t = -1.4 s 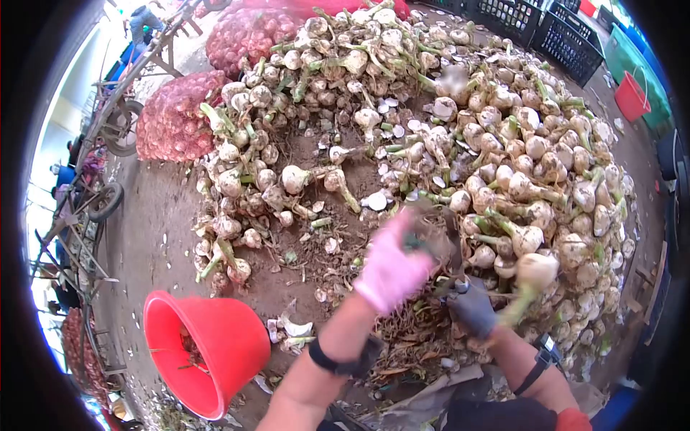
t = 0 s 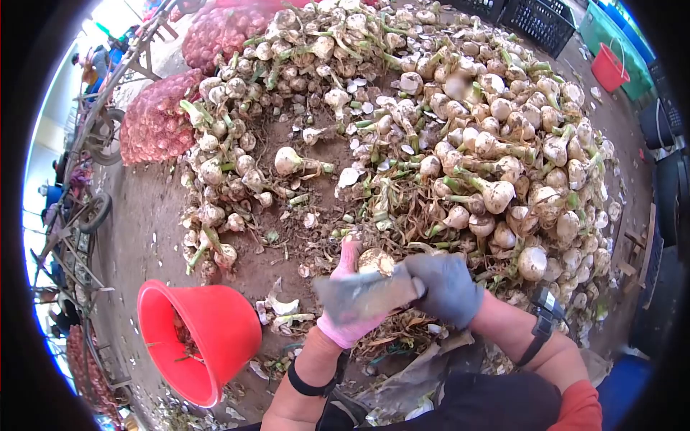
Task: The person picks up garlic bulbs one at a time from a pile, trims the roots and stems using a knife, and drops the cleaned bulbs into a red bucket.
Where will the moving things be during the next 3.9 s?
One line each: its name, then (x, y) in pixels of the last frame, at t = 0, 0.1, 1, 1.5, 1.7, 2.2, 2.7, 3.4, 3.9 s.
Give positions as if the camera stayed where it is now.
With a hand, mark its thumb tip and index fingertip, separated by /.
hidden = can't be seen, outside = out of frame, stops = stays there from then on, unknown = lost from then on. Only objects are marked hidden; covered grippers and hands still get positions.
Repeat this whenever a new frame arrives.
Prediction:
cleaver knife: (367, 294) (390, 235) (420, 211) (418, 197) (418, 200) (401, 249) (397, 269) (352, 306) (407, 222)
garlic bulb with green stem: (375, 264) (380, 280) (332, 243) (535, 229) hidden hidden hidden hidden hidden
large garlic bulb with stem: (288, 161) (288, 161) (288, 161) (291, 156) (306, 180) (352, 249) (355, 246) (363, 265) (364, 276)
left hand: (365, 261)/(386, 258) (402, 297)/(382, 259) (342, 244)/(348, 235) (302, 168)/(283, 143) (317, 194)/(295, 172) (373, 260)/(346, 230) (387, 275)/(341, 223) (356, 252)/(366, 237) (394, 296)/(370, 255)
right hand: (412, 279)/(412, 268) (420, 255)/(419, 250) (418, 254)/(422, 249) (407, 244)/(415, 245) (407, 245)/(415, 245) (410, 262)/(416, 255) (400, 305)/(398, 301) (407, 302)/(403, 287) (422, 254)/(425, 246)

